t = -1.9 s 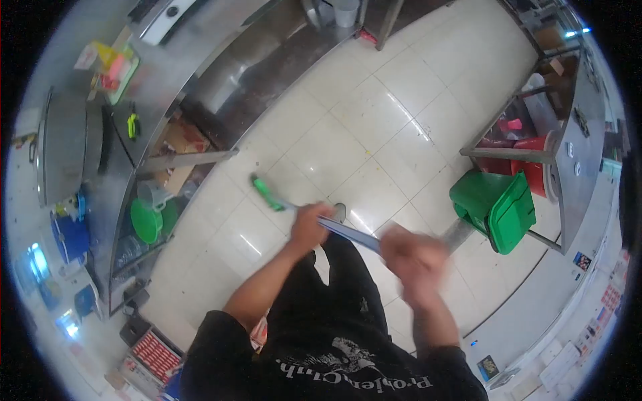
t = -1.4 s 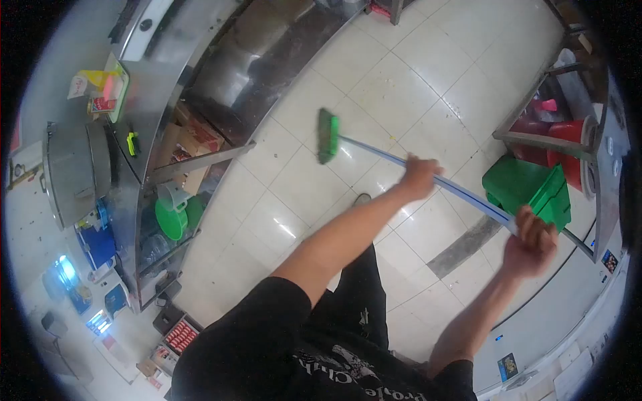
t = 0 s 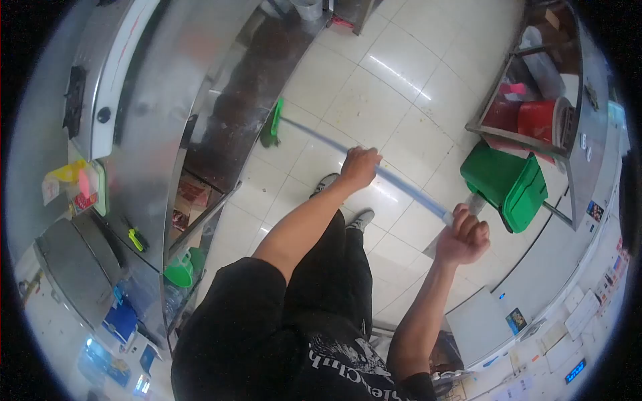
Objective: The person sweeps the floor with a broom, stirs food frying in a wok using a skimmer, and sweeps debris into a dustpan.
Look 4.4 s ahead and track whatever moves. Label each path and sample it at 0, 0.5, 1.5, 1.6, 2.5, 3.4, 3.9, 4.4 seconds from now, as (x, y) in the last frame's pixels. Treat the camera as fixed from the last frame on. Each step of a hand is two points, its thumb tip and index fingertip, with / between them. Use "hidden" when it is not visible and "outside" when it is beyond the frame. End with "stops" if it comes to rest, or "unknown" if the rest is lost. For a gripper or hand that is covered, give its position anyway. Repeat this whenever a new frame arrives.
green broom with light blue handle: (341, 148) (424, 183) (263, 174) (277, 181) (253, 225) (255, 237) (287, 191) (352, 154)
left hand: (372, 159)/(375, 158) (459, 225)/(458, 224) (319, 196)/(320, 189) (277, 170)/(278, 165) (260, 211)/(259, 209) (304, 234)/(298, 235) (334, 208)/(336, 202) (381, 195)/(387, 190)
right hand: (479, 230)/(470, 240) (540, 337)/(525, 346) (495, 344)/(475, 351) (418, 280)/(406, 285) (344, 291)/(342, 289) (402, 357)/(401, 352) outside/(448, 398) (492, 330)/(473, 333)

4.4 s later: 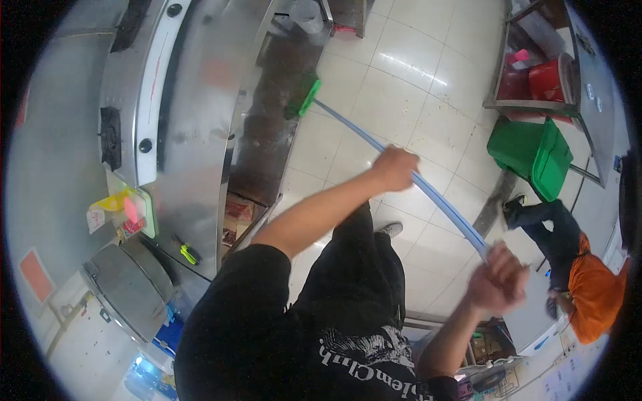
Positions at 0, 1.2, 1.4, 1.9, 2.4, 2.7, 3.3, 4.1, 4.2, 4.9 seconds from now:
green broom with light blue handle: (373, 143) (441, 185) (407, 196) (464, 183) (416, 193) (437, 141) (416, 151) (494, 155) (466, 112) (536, 84)
left hand: (408, 177)/(412, 172) (452, 223)/(452, 217) (416, 213)/(413, 212) (473, 197)/(465, 200) (399, 186)/(398, 184) (451, 157)/(455, 155) (424, 161)/(419, 162) (461, 146)/(461, 146) (455, 132)/(455, 132) (508, 131)/(512, 130)
right hand: (523, 279)/(507, 286) (545, 355)/(531, 354) (523, 304)/(511, 303) (546, 296)/(538, 292) (505, 228)/(496, 241) (557, 227)/(550, 227) (532, 204)/(522, 210) (555, 208)/(546, 216) (532, 185)/(524, 187) (619, 231)/(607, 245)

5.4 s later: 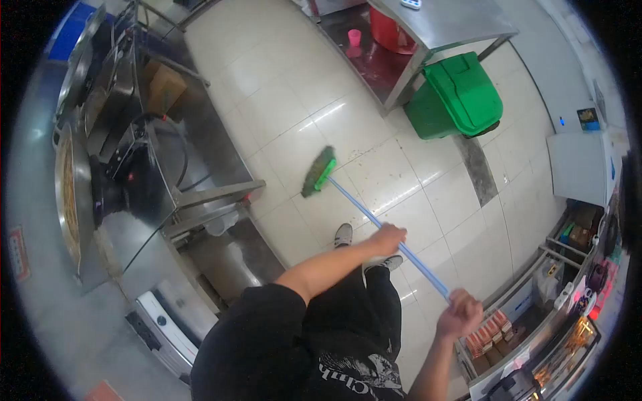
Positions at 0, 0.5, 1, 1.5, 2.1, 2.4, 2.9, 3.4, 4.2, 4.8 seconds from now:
green broom with light blue handle: (371, 218) (369, 170) (403, 212) (439, 211) (455, 256) (484, 240) (520, 285) (561, 296) (586, 250) (596, 248)
left hand: (396, 244)/(400, 240) (352, 165)/(356, 162) (408, 251)/(412, 249) (430, 244)/(434, 240) (430, 290)/(433, 285) (455, 269)/(457, 264) (482, 305)/(487, 303) (526, 305)/(529, 301) (575, 253)/(573, 251) (580, 242)/(578, 243)
right hand: (473, 305)/(465, 315) (418, 225)/(418, 215) (476, 317)/(466, 326) (490, 336)/(476, 343) (468, 380)/(458, 385) (488, 358)/(478, 365) (513, 390)/(505, 384) (566, 364)/(557, 364) (601, 261)/(595, 266) (614, 258)/(610, 261)

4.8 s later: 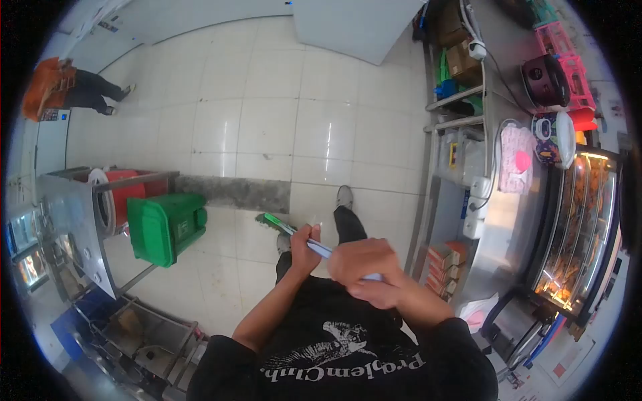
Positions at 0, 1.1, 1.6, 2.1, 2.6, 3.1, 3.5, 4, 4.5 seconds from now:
green broom with light blue handle: (317, 248) (398, 105) (335, 59) (465, 11) (490, 8) (477, 13) (489, 18) (502, 1) outside
left hand: (317, 227)/(311, 239) (385, 112)/(380, 121) (378, 80)/(374, 85) (484, 62)/(476, 62) (480, 25)/(476, 24) (470, 35)/(468, 35) (487, 53)/(485, 51) (460, 10)/(447, 10) outside
right hand: (351, 292)/(362, 286) (449, 79)/(449, 98) outside/(453, 14) (548, 10)/(549, 24) (520, 11)/(522, 13) (508, 19)/(509, 21) (539, 25)/(540, 30) (526, 26)/(527, 29) (525, 17)/(525, 21)

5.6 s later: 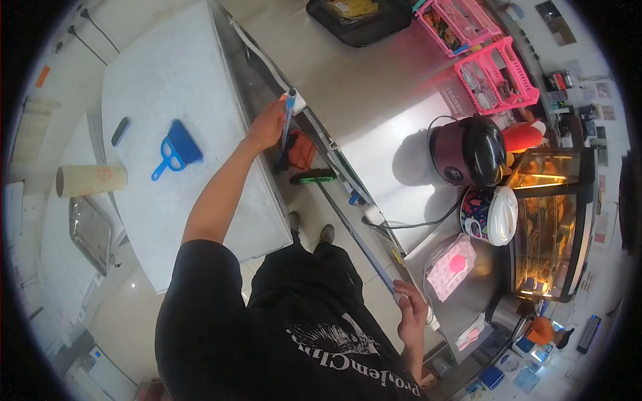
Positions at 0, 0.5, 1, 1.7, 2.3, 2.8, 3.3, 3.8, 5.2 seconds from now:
green broom with light blue handle: (351, 231) (355, 242) (362, 248) (368, 248) (365, 240) (357, 234) (357, 234) (358, 245) (350, 290)
blue broom with dark bristles: (286, 130) (294, 142) (311, 146) (296, 158) (257, 123) (244, 92) (247, 95) (257, 102) (257, 102)
orange long-handled dustpan: (300, 150) (300, 150) (300, 150) (300, 150) (300, 150) (300, 150) (300, 150) (300, 150) (311, 175)
left hand: (283, 116)/(286, 102) (301, 125)/(299, 117) (345, 143)/(348, 118) (314, 125)/(307, 131) (259, 76)/(250, 81) (234, 78)/(231, 83) (237, 79)/(234, 77) (282, 109)/(261, 79) (279, 128)/(278, 109)
right hand: (404, 298)/(397, 290) (401, 313)/(397, 299) (399, 317)/(396, 302) (405, 321)/(405, 306) (416, 311)/(415, 295) (409, 313)/(407, 296) (408, 309)/(406, 292) (394, 325)/(394, 314) (349, 355)/(354, 341)

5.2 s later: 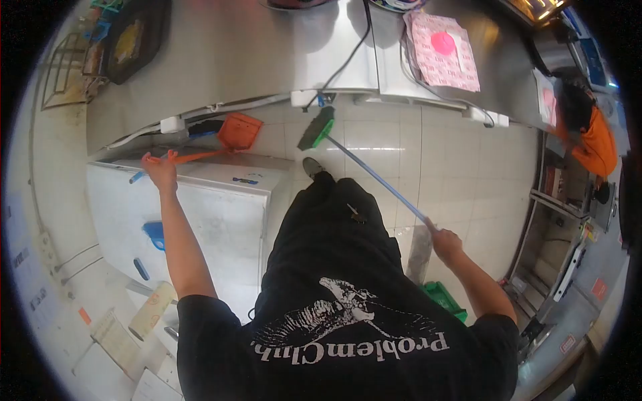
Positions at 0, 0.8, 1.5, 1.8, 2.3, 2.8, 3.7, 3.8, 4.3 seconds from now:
green broom with light blue handle: (371, 173) (423, 218) (424, 257) (422, 236) (392, 161) (402, 210) (388, 241) (394, 255) (411, 284)
orange long-handled dustpan: (231, 140) (290, 146) (318, 163) (319, 169) (318, 169) (317, 168) (317, 192) (316, 196) (317, 191)
left hand: (166, 156)/(152, 151) (232, 174)/(214, 167) (281, 201)/(266, 192) (285, 208)/(271, 200) (288, 221)/(272, 213) (284, 216)/(269, 206) (292, 247)/(281, 236) (290, 250)/(278, 237) (266, 263)/(252, 244)
right hand: (438, 235)/(429, 216) (457, 287)/(458, 274) (440, 319)/(443, 311) (436, 297)/(441, 285) (396, 187)/(401, 176) (414, 257)/(417, 245) (403, 293)/(405, 283) (411, 310)/(413, 301) (427, 345)/(430, 338)

